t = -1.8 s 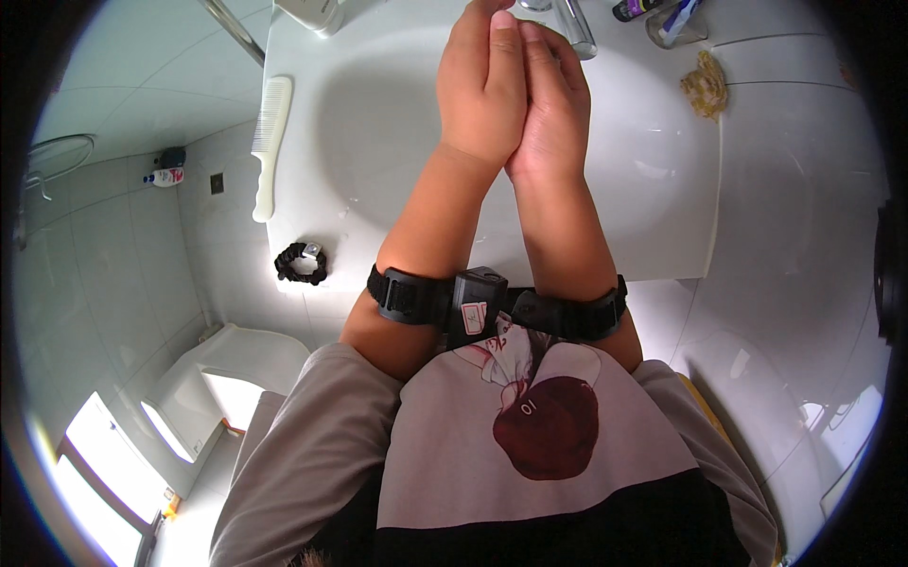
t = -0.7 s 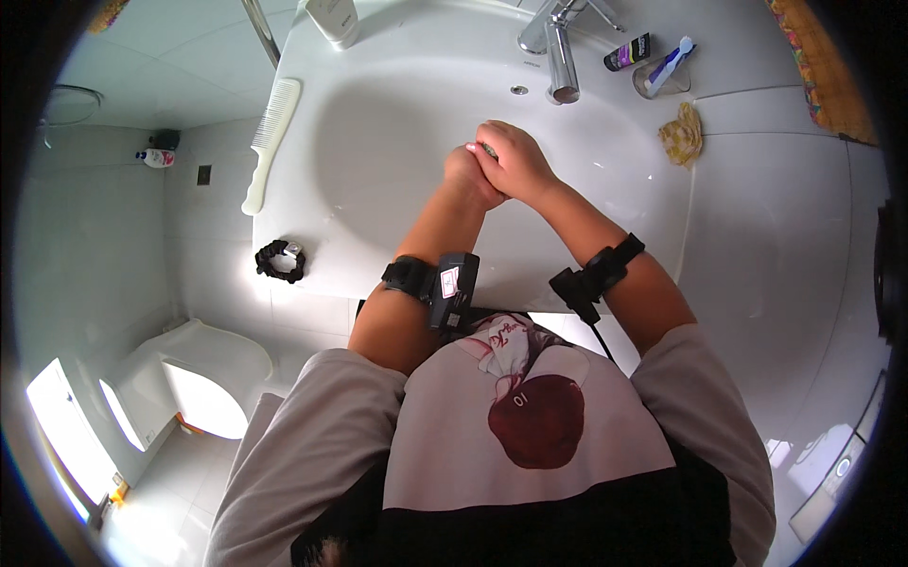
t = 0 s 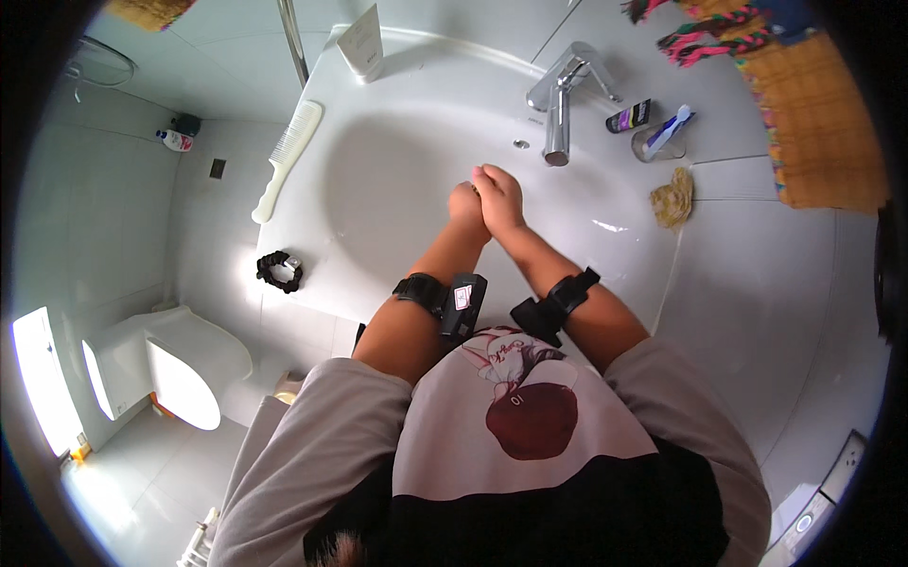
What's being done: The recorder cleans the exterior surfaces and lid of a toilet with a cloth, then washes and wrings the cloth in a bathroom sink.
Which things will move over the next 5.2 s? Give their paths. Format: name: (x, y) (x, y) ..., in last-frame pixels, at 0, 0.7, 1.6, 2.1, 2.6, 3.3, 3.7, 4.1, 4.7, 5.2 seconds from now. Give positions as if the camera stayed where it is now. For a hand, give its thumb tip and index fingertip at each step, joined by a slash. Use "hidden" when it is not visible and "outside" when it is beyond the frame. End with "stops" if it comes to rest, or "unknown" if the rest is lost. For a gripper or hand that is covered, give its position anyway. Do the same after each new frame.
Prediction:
green and white checkered cloth: (457, 193) (429, 190) (519, 183) (506, 178) (505, 179) (516, 184) (522, 180) (502, 180) (519, 183) (511, 176)
chrome faucet lever: (604, 82) (604, 69) (589, 62) (589, 62) (589, 62) (589, 62) (589, 62) (589, 62) (607, 65) (614, 78)
left hand: (471, 171)/(487, 173) (407, 155)/(426, 167) (526, 158)/(519, 162) (477, 150)/(508, 150) (489, 151)/(490, 147) (503, 166)/(497, 167) (505, 145)/(507, 144) (502, 152)/(501, 140) (520, 155)/(531, 165) (500, 139)/(520, 149)
right hand: (470, 169)/(478, 181) (597, 49)/(609, 76) (539, 160)/(530, 166) (496, 151)/(513, 152) (504, 169)/(508, 170) (554, 165)/(557, 160) (537, 179)/(538, 157) (506, 170)/(510, 160) (615, 66)/(610, 103) (618, 85)/(607, 103)

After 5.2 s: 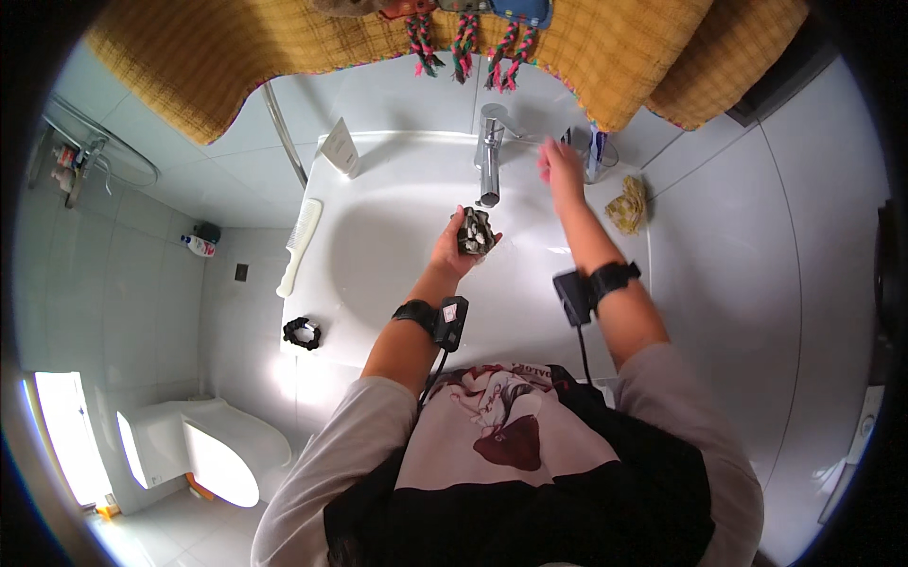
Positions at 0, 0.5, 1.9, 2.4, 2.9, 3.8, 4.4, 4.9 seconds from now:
green and white checkered cloth: (475, 232) (456, 266) (464, 251) (445, 257) (451, 249) (438, 244) (427, 240) (345, 267)
left hand: (458, 204)/(478, 209) (447, 246)/(468, 239) (450, 243)/(467, 233) (415, 235)/(442, 245) (439, 232)/(456, 225) (447, 241)/(462, 228) (394, 215)/(424, 220) (323, 277)/(326, 260)
right hand: (530, 130)/(530, 148) (444, 262)/(442, 236) (447, 210)/(446, 235) (440, 250)/(438, 234) (439, 245)/(438, 234) (432, 232)/(441, 236) (417, 246)/(426, 218) (358, 241)/(360, 235)

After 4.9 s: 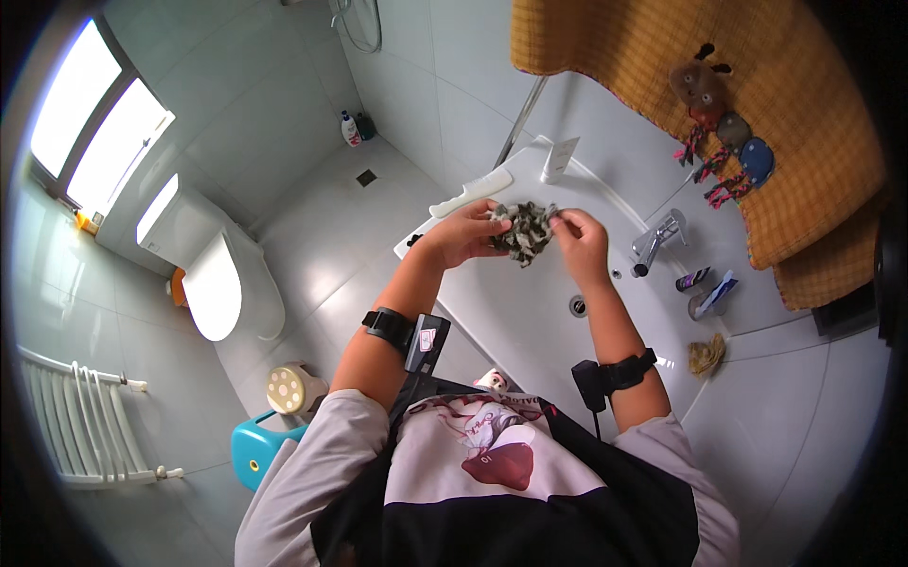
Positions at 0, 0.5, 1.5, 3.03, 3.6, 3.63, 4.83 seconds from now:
green and white checkered cloth: (524, 231) (338, 168) (214, 287) (167, 245) (169, 269) (171, 269) (188, 289)
left hand: (508, 223)/(511, 216) (264, 179)/(272, 158) (193, 330)/(194, 329) (160, 278)/(160, 275) (164, 280)/(166, 281) (165, 281)/(167, 283) (194, 313)/(193, 311)
right hand: (548, 222)/(550, 220) (393, 106)/(384, 110) (211, 252)/(214, 240) (156, 237)/(155, 237) (170, 227)/(168, 224) (172, 228)/(170, 225) (201, 249)/(203, 253)

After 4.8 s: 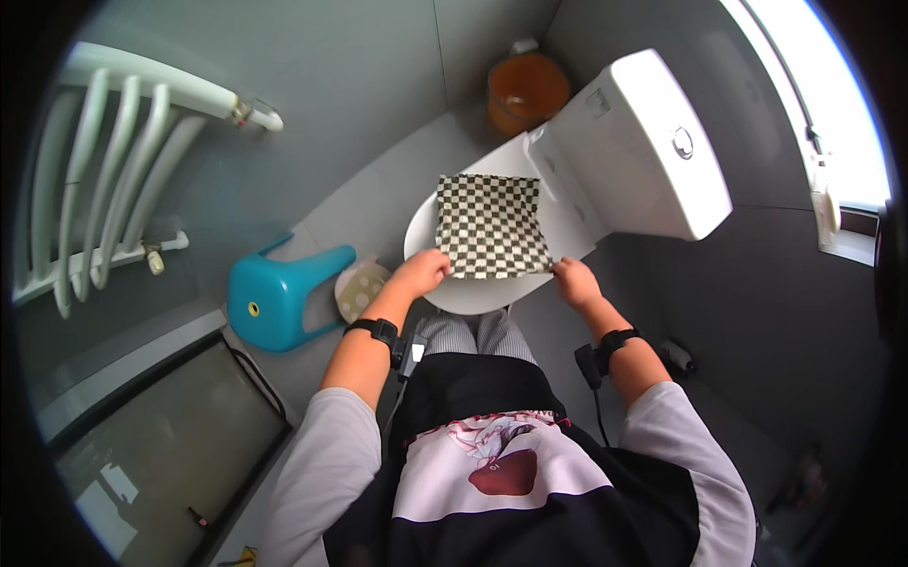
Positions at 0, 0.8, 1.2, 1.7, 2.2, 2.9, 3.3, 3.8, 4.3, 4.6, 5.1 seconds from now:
green and white checkered cloth: (491, 227) (483, 248) (478, 250) (476, 249) (476, 256) (480, 241) (481, 240) (480, 242) (586, 231) (684, 169) (691, 147)
left hand: (440, 264)/(445, 260) (438, 241)/(437, 237) (435, 233)/(434, 229) (440, 270)/(439, 263) (430, 280)/(433, 275) (432, 231)/(429, 228) (434, 228)/(433, 217) (443, 241)/(442, 233) (518, 204)/(519, 191) (638, 103)/(638, 85) (646, 94)/(650, 63)
right hand: (563, 265)/(556, 263) (531, 240)/(533, 237) (530, 236)/(533, 234) (519, 275)/(522, 267) (523, 282)/(520, 278) (531, 234)/(530, 232) (531, 236)/(530, 226) (530, 245)/(531, 238) (622, 256)/(630, 250) (698, 204)/(705, 204) (696, 189)/(711, 179)

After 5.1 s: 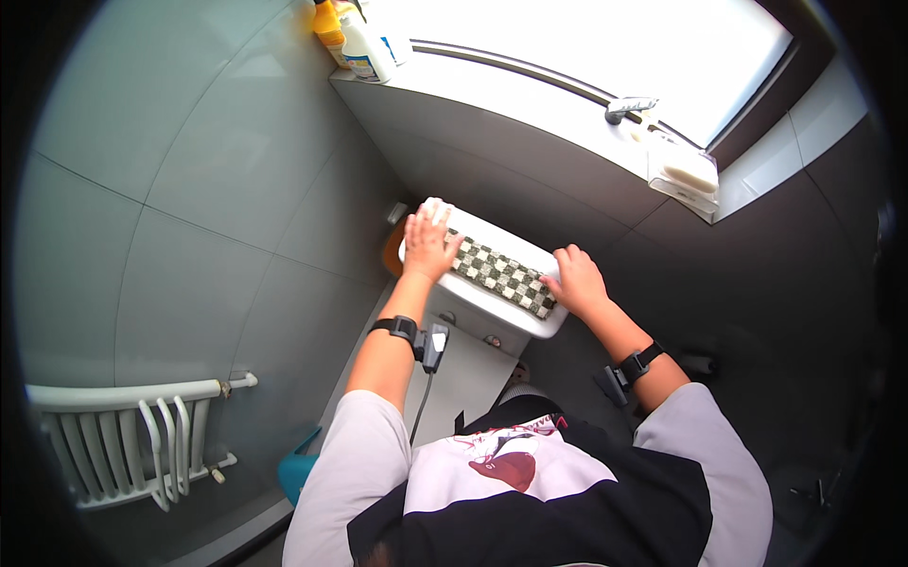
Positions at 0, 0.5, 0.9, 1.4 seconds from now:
left hand: (455, 235)/(442, 203) (417, 263)/(394, 239) (413, 460)/(415, 462) outside
right hand: (547, 284)/(563, 258) (533, 307)/(518, 274) (493, 373)/(456, 382) (377, 458)/(363, 454)

